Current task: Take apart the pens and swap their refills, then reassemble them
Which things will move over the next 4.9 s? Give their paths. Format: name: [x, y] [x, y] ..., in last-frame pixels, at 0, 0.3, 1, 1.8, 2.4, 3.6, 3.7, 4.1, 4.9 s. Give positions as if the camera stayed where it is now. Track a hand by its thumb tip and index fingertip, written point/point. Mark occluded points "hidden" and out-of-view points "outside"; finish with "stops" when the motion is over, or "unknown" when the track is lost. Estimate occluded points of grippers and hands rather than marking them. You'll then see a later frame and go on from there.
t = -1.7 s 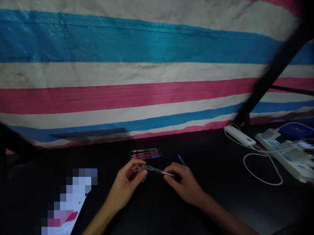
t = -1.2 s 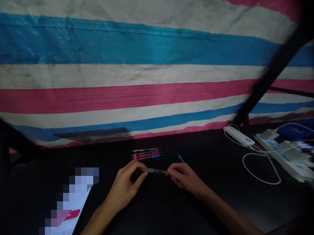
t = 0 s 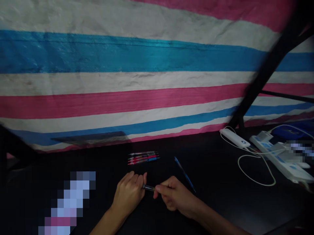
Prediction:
black pen with grey grip: [151, 189] [157, 200] [151, 201] [157, 188] [157, 175] [160, 178] [159, 178] [156, 173] [156, 169]
left hand: [145, 176]/[141, 187] [150, 179]/[146, 191] [151, 183]/[147, 195] [149, 190]/[151, 190] [143, 178]/[145, 173] [145, 181]/[148, 183] [145, 179]/[144, 188] [142, 170]/[145, 166] [142, 171]/[144, 167]
right hand: [156, 187]/[157, 200] [156, 207]/[154, 211] [151, 207]/[160, 215] [158, 191]/[160, 191] [166, 173]/[164, 182] [166, 173]/[165, 185] [165, 175]/[164, 182] [165, 168]/[164, 173] [167, 165]/[166, 170]

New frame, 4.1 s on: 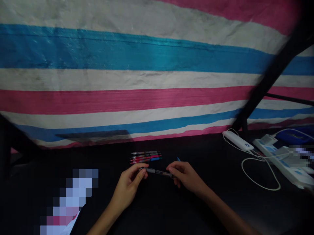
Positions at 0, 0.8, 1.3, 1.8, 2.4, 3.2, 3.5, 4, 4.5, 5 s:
black pen with grey grip: [160, 172] [160, 169] [160, 167] [160, 164] [161, 160] [160, 161] [161, 161] [161, 168] [160, 168] [161, 170]
left hand: [146, 170]/[149, 166] [146, 170]/[147, 167] [146, 170]/[146, 168] [143, 168]/[143, 166] [138, 165]/[139, 161] [139, 166]/[139, 162] [139, 166]/[140, 162] [149, 173]/[148, 168] stops
right hand: [169, 168]/[167, 173] [171, 165]/[170, 170] [171, 169]/[171, 165] [174, 165]/[175, 160] [179, 160]/[180, 155] [179, 161]/[180, 156] [179, 161]/[180, 156] [173, 169]/[173, 163] [170, 171]/[169, 163] [169, 174]/[173, 179]

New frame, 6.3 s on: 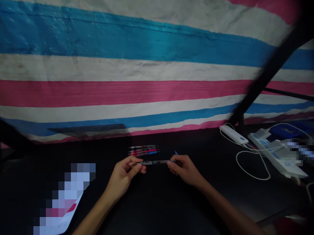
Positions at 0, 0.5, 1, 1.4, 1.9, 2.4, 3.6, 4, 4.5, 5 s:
black pen with grey grip: [156, 163] [160, 167] [166, 166] [167, 166] [168, 162] [168, 171] [176, 164] [172, 164] [175, 165] [181, 161]
left hand: [143, 164]/[143, 162] [146, 169]/[145, 166] [154, 173]/[157, 189] [158, 174]/[153, 189] [155, 172]/[156, 180] [162, 182]/[164, 193] [157, 176]/[157, 174] [145, 165]/[145, 168] [142, 166]/[142, 168] [142, 169]/[143, 172]
right hand: [168, 163]/[170, 169] [169, 163]/[172, 173] [177, 155]/[175, 161] [178, 153]/[181, 164] [178, 153]/[182, 166] [175, 155]/[170, 159] [188, 136]/[183, 152] [175, 137]/[176, 151] [178, 140]/[182, 152] [184, 133]/[183, 147]

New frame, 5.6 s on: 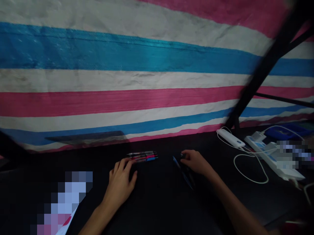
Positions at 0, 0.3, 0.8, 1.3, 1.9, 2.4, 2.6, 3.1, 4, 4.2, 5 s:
red pen with blue grip: [144, 161] [144, 161] [146, 164] [156, 165] [154, 170] [154, 169] [154, 168] [151, 184] [148, 182] [153, 171] [153, 174]
left hand: [136, 170]/[138, 162] [135, 168]/[136, 164] [137, 169]/[138, 169] [157, 183]/[155, 184] [144, 172]/[143, 167] [143, 174]/[141, 171] [143, 173]/[141, 170] [144, 181]/[144, 178] [144, 180]/[142, 183] [145, 176]/[146, 167] [137, 172]/[140, 177]
right hand: [182, 160]/[180, 154] [181, 158]/[179, 156] [175, 158]/[173, 158] [158, 182]/[153, 179] [162, 175]/[160, 169] [166, 171]/[164, 164] [167, 171]/[165, 163] [158, 187]/[156, 196] [156, 185]/[150, 184] [162, 171]/[158, 168] [164, 168]/[168, 181]

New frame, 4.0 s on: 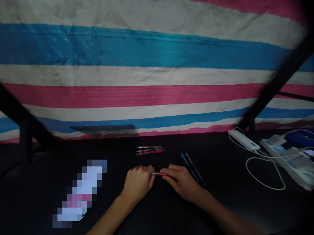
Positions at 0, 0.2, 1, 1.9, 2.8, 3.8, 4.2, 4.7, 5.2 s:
red pen with blue grip: [158, 174] [163, 163] [163, 166] [164, 161] [165, 161] [164, 159] [165, 156] stops
left hand: [153, 171]/[151, 174] [154, 168]/[155, 159] [148, 163]/[150, 168] [151, 162]/[151, 159] [153, 164]/[152, 160] [150, 161]/[151, 157] stops
right hand: [164, 177]/[159, 176] [171, 165]/[167, 162] [173, 163]/[176, 175] [176, 158]/[173, 163] [175, 160]/[173, 160] [177, 160]/[178, 157] [182, 154]/[180, 153] stops

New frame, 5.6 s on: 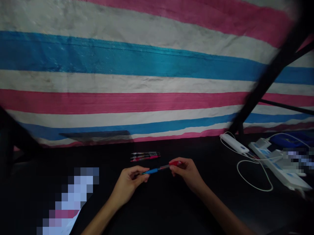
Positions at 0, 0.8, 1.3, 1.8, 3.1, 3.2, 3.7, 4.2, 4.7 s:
left hand: [150, 175]/[151, 171] [147, 171]/[148, 167] [146, 171]/[147, 167] [145, 170]/[146, 166] [153, 178]/[152, 193] [152, 175]/[149, 189] [150, 174]/[150, 185] [157, 181]/[159, 185] [156, 179]/[158, 186]
right hand: [170, 168]/[169, 166] [170, 170]/[170, 168] [169, 167]/[168, 174] [169, 170]/[169, 168] [174, 161]/[170, 161] [174, 161]/[170, 161] [174, 161]/[170, 162] [173, 160]/[167, 163] [172, 164]/[170, 169]

